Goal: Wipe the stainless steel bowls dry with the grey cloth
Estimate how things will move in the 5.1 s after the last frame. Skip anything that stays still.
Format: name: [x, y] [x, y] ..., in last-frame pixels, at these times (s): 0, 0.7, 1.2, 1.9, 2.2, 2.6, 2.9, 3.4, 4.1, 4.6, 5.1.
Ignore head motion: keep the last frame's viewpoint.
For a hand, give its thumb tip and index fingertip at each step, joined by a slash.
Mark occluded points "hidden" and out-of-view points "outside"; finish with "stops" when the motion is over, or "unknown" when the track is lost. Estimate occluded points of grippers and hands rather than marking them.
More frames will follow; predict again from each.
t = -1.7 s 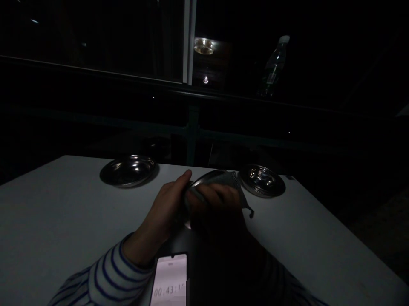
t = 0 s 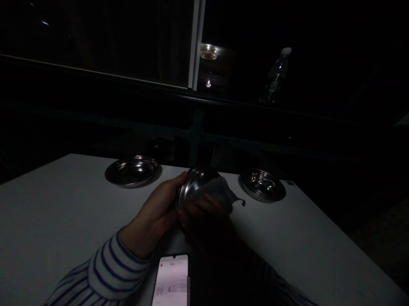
stainless steel bowl: [201, 196] [201, 198] [205, 201] [208, 198] [208, 200] [209, 203] [210, 200] [209, 199] [207, 198] [206, 195] [210, 197]
grey cloth: [216, 192] [221, 182] [222, 184] [222, 184] [224, 186] [227, 186] [227, 182] [228, 182] [226, 183] [226, 182] [224, 187]
left hand: [192, 178]/[198, 180] [195, 175]/[198, 187] [198, 173]/[196, 194] [203, 179]/[205, 192] [199, 174]/[195, 196] [201, 175]/[196, 199] [200, 176]/[196, 196] [200, 177]/[197, 193] [198, 175]/[196, 190] [193, 174]/[195, 183] [199, 175]/[195, 196]
right hand: [188, 227]/[181, 209] [207, 205]/[202, 189] [205, 205]/[204, 188] [206, 206]/[204, 192] [222, 191]/[218, 181] [207, 204]/[205, 189] [217, 197]/[213, 185] [215, 198]/[211, 186] [211, 204]/[207, 190] [210, 204]/[207, 190] [202, 211]/[199, 197]

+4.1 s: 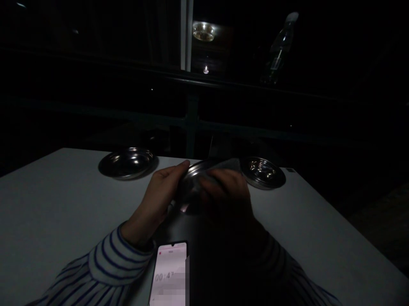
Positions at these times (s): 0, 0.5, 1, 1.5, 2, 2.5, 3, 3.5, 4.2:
stainless steel bowl: [202, 187] [200, 184] [204, 186] [204, 190] [202, 185] [201, 174] [200, 178] [200, 181] [205, 186]
grey cloth: [222, 170] [222, 170] [219, 175] [222, 172] [215, 175] [223, 168] [228, 167] [227, 170] [228, 174]
left hand: [191, 163]/[189, 179] [186, 162]/[189, 172] [192, 163]/[188, 185] [189, 161]/[189, 188] [188, 162]/[194, 178] [193, 164]/[199, 168] [186, 159]/[192, 172] [190, 162]/[193, 177] [196, 166]/[194, 187]
right hand: [206, 193]/[202, 179] [204, 193]/[201, 179] [197, 201]/[193, 186] [202, 193]/[200, 178] [186, 207]/[181, 197] [202, 194]/[199, 180] [213, 185]/[210, 172] [224, 179]/[219, 168] [202, 197]/[200, 182]

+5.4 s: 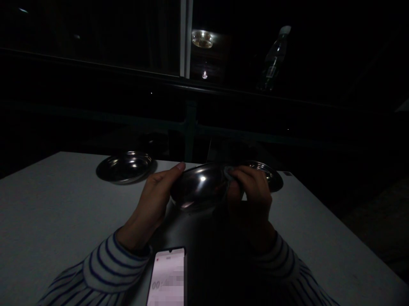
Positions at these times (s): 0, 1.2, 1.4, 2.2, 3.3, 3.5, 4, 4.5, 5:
grey cloth: [230, 175] [223, 175] [219, 179] [203, 184] [221, 173] [219, 180] [220, 175] [223, 177] [226, 176]
left hand: [183, 167]/[183, 184] [187, 168]/[189, 192] [192, 172]/[195, 187] [180, 169]/[186, 173] [187, 166]/[191, 180] [188, 169]/[191, 184] [184, 167]/[187, 179] [184, 166]/[188, 179] [189, 169]/[193, 185]
right hand: [234, 182]/[229, 174] [193, 205]/[189, 189] [189, 211]/[182, 198] [184, 224]/[174, 215] [216, 186]/[211, 174] [193, 210]/[188, 195] [215, 185]/[212, 175] [224, 180]/[219, 168] [228, 178]/[221, 167]

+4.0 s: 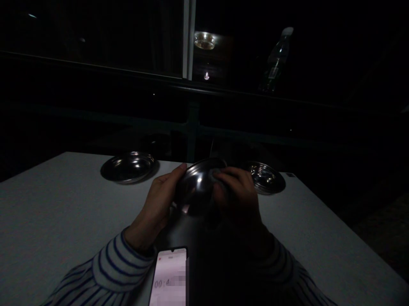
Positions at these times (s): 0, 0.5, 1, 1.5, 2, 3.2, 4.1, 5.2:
stainless steel bowl: [201, 187] [200, 190] [202, 190] [204, 192] [201, 189] [204, 197] stops
grey cloth: [222, 176] [225, 178] [228, 177] [226, 173] [221, 174] [225, 177] [218, 184] [224, 179]
left hand: [186, 167]/[189, 180] [187, 166]/[190, 180] [192, 170]/[195, 185] [194, 171]/[199, 190] [197, 174]/[202, 181] [190, 170]/[186, 193] [191, 169]/[186, 192] [196, 173]/[193, 188]
right hand: [217, 186]/[214, 176] [226, 181]/[220, 169] [230, 179]/[223, 168] [225, 181]/[218, 170] [211, 192]/[206, 177] [203, 202]/[202, 189] [189, 219]/[181, 207] [195, 213]/[188, 194]

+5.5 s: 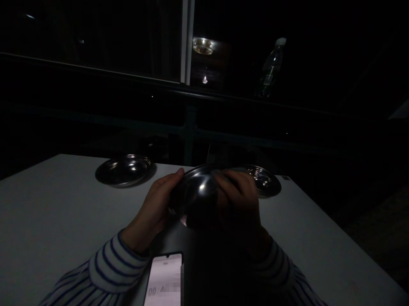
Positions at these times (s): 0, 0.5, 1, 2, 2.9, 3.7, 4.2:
left hand: [185, 172]/[186, 185] [187, 173]/[188, 186] [191, 174]/[191, 191] [194, 179]/[198, 190] [189, 175]/[192, 183] [174, 166]/[178, 170] [175, 166]/[182, 169]
right hand: [219, 192]/[212, 178] [208, 198]/[202, 182] [205, 197]/[200, 177] [191, 209]/[187, 190] [208, 197]/[198, 178] [228, 185]/[216, 164] [229, 185]/[217, 162]

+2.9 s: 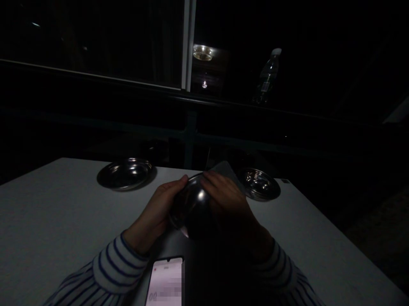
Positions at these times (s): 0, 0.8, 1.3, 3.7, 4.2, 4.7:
stainless steel bowl: [197, 206] [195, 193] [199, 192] [191, 208] [194, 211] [199, 215]
grey cloth: [223, 175] [223, 184] [226, 174] [229, 210] [215, 215] [209, 205]
left hand: [190, 178]/[193, 186] [176, 169]/[180, 174] [176, 170]/[183, 172] [163, 195]/[173, 187] unknown
right hand: [209, 200]/[199, 181] [228, 188]/[216, 168] [229, 188]/[217, 166] [213, 238]/[209, 219] [200, 250]/[189, 236] [193, 241]/[184, 223]

